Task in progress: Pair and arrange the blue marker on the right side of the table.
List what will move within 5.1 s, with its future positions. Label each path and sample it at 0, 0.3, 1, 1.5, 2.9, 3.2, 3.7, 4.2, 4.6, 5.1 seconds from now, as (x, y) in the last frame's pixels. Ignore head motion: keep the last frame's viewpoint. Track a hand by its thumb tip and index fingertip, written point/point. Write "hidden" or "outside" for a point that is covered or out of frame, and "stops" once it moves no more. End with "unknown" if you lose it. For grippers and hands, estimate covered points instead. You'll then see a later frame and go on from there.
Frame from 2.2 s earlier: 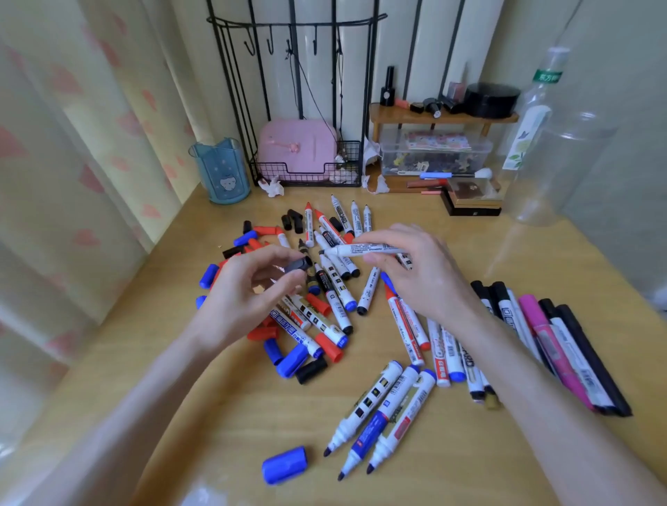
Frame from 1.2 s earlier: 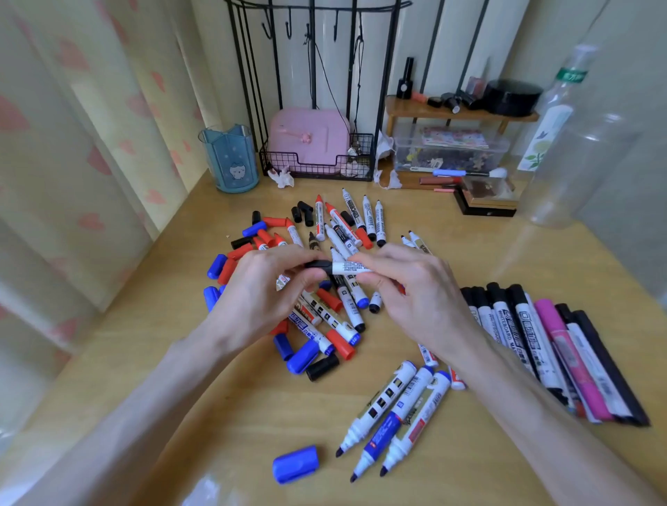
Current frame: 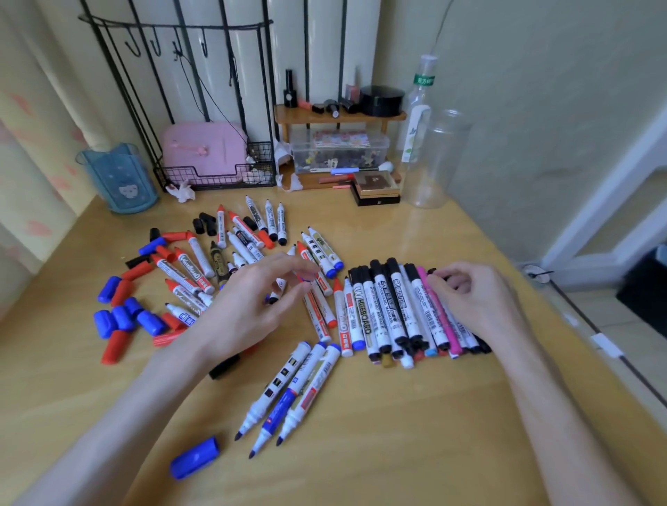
white marker with black print: (427, 308) (409, 310) stops
slim white marker: (283, 273) (283, 273) (277, 273) (269, 225) (272, 287) (269, 292) (262, 311) (266, 315) (296, 284) (292, 287)
black marker cap: (198, 225) (198, 225) (198, 225) (194, 221) (194, 296) (207, 304) (212, 321) (227, 323) (208, 338) hidden
left hand: (307, 284)/(318, 271) (258, 280)/(270, 270) (179, 292)/(192, 282) (190, 226)/(194, 210) (191, 301)/(202, 293) (202, 314)/(209, 295) (213, 327)/(221, 320) (224, 325)/(233, 323) (202, 347)/(215, 335) (223, 388)/(209, 374)
right hand: (428, 273)/(434, 278) (364, 272)/(365, 265) (265, 267)/(292, 268) (273, 237)/(286, 247) (295, 291)/(279, 283) (300, 296)/(280, 286) (289, 313)/(259, 297) (268, 317)/(262, 301) (310, 287)/(301, 271) (301, 292)/(294, 275)

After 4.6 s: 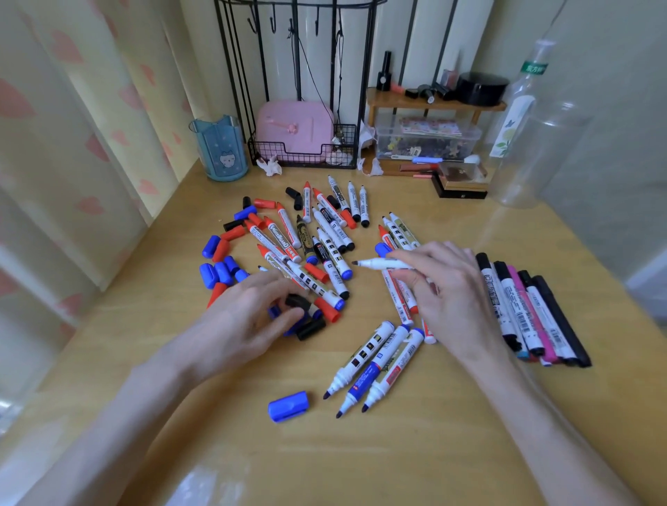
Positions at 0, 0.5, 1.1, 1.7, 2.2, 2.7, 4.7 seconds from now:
black marker cap: (299, 303) hidden hidden (271, 338) stops
black marker cap: (298, 203) (298, 203) (298, 203) (298, 203) (294, 196) (314, 241) (295, 300)
left hand: (299, 309)/(307, 301) (316, 349)/(302, 335) (309, 319)/(298, 315) (294, 202)/(291, 197) (308, 191)/(281, 198) (309, 247)/(305, 246) (294, 297)/(299, 304)

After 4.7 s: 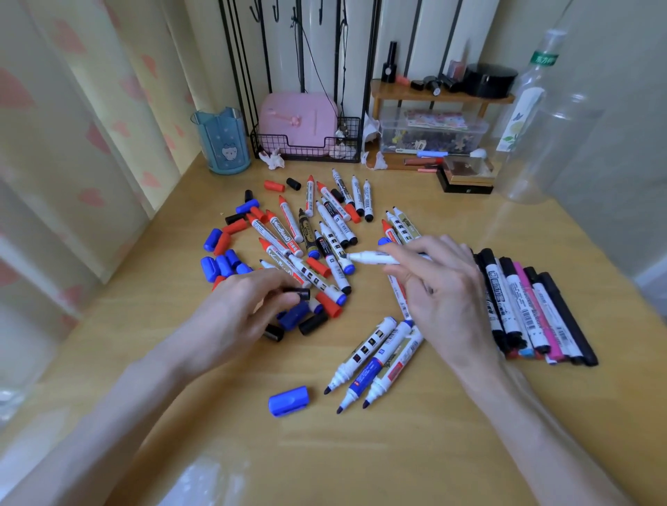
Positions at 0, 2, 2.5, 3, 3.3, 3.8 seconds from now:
slim white marker: (382, 258) hidden hidden (360, 281) (385, 263) (371, 273)
black marker cap: (297, 294) (303, 343) stops
black marker cap: (235, 218) (311, 281) (318, 287) (316, 285) (317, 311) (329, 341)
left hand: (296, 292)/(301, 298) (311, 292)/(318, 278) (319, 291)/(329, 281) (312, 285)/(324, 287) (319, 316)/(329, 309) (333, 344)/(329, 333)

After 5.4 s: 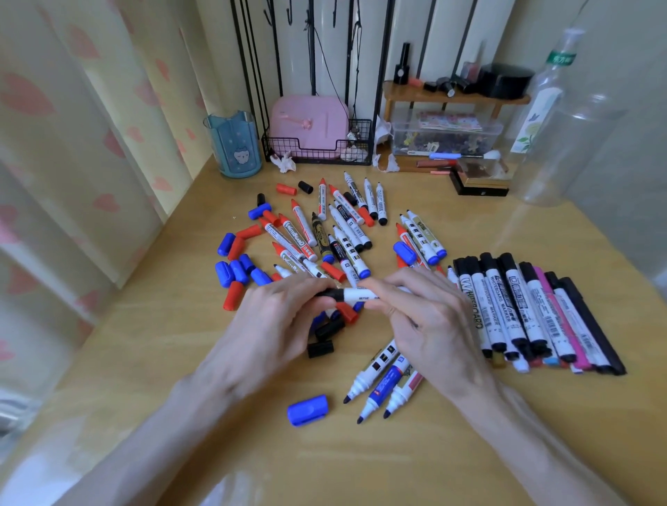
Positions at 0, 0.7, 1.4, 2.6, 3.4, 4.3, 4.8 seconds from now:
slim white marker: (370, 295) (393, 277) (383, 276) (370, 287) (364, 300) (399, 264) (415, 249)
black marker cap: (331, 295) (343, 344) stops
black marker cap: (261, 199) (261, 199) (262, 199) (324, 289) (325, 297) (352, 332) (355, 331)
left hand: (325, 292)/(331, 285) (350, 352)/(352, 341) (267, 197)/(247, 198) (323, 300)/(328, 287) (323, 296)/(332, 294) (358, 345)/(359, 326) (324, 191)/(326, 181)
right hand: (384, 291)/(370, 279) (399, 280)/(394, 264) (391, 284)/(388, 262) (389, 290)/(371, 270) (383, 300)/(357, 283) (424, 265)/(407, 250) (432, 256)/(427, 238)

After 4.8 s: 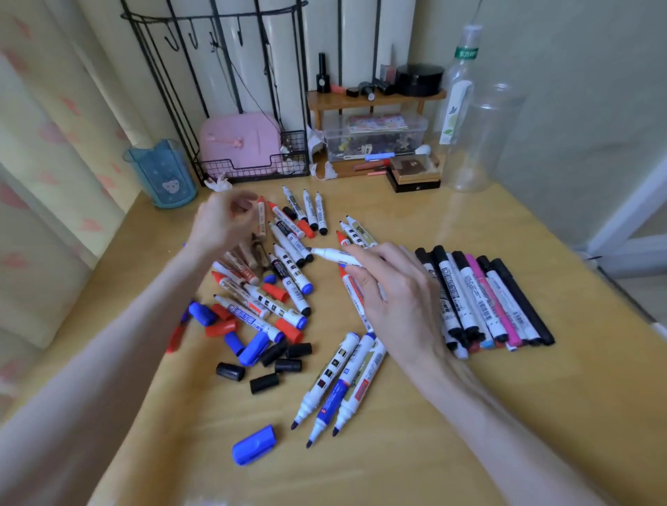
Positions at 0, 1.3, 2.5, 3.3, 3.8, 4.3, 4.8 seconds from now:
slim white marker: (343, 258) (330, 281) (321, 291) (309, 306) (304, 309) (390, 260) (467, 293)
black marker cap: (242, 208) (247, 298) (255, 312) (257, 319) (253, 322) (369, 238) (460, 255)
left hand: (255, 209)/(257, 199) (261, 310)/(254, 296) (259, 319)/(254, 310) (263, 317)/(275, 309) (270, 316)/(279, 308) (323, 291)/(320, 261) (392, 287)/(394, 270)
right hand: (360, 263)/(353, 245) (334, 288)/(325, 269) (331, 295)/(317, 278) (313, 309)/(302, 291) (304, 311)/(295, 297) (383, 259)/(388, 261) (453, 264)/(475, 272)

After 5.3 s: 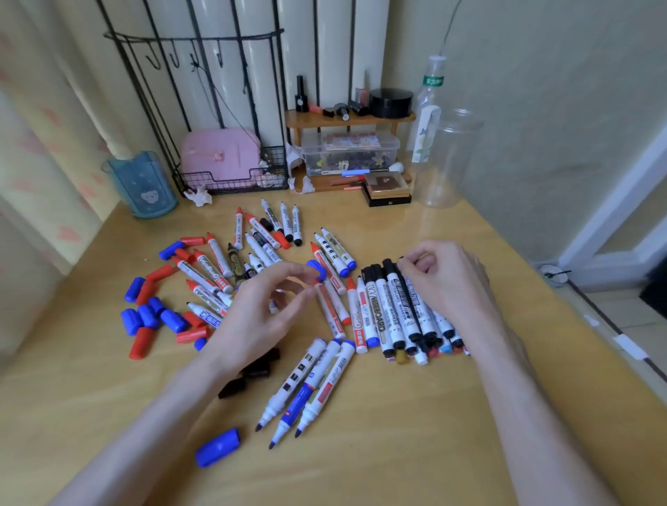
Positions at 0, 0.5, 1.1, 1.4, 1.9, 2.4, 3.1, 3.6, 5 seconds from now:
slim white marker: (418, 304) (434, 298) stops
black marker cap: (403, 267) hidden hidden hidden hidden hidden (418, 264) stops
white whiteboard marker: (296, 224) (296, 224) (294, 223) (301, 214) (313, 227) (313, 230) (312, 294) (300, 314) (477, 306)
black marker cap: (266, 224) (266, 224) (266, 224) (266, 224) (268, 222) (245, 245) (247, 305) (250, 320) (458, 266)
left hand: (309, 290)/(315, 279) (225, 281)/(232, 271) (197, 275)/(203, 268) (249, 230)/(251, 220) (275, 223)/(262, 220) (249, 257)/(250, 239) (237, 315)/(246, 305) (250, 326)/(259, 316) (362, 293)/(372, 285)
right hand: (402, 258)/(405, 265) (294, 239)/(300, 233) (287, 225)/(310, 225) (296, 214)/(309, 225) (317, 239)/(329, 242) (324, 251)/(334, 253) (345, 299)/(325, 289) (320, 314)/(302, 301) (461, 281)/(477, 293)

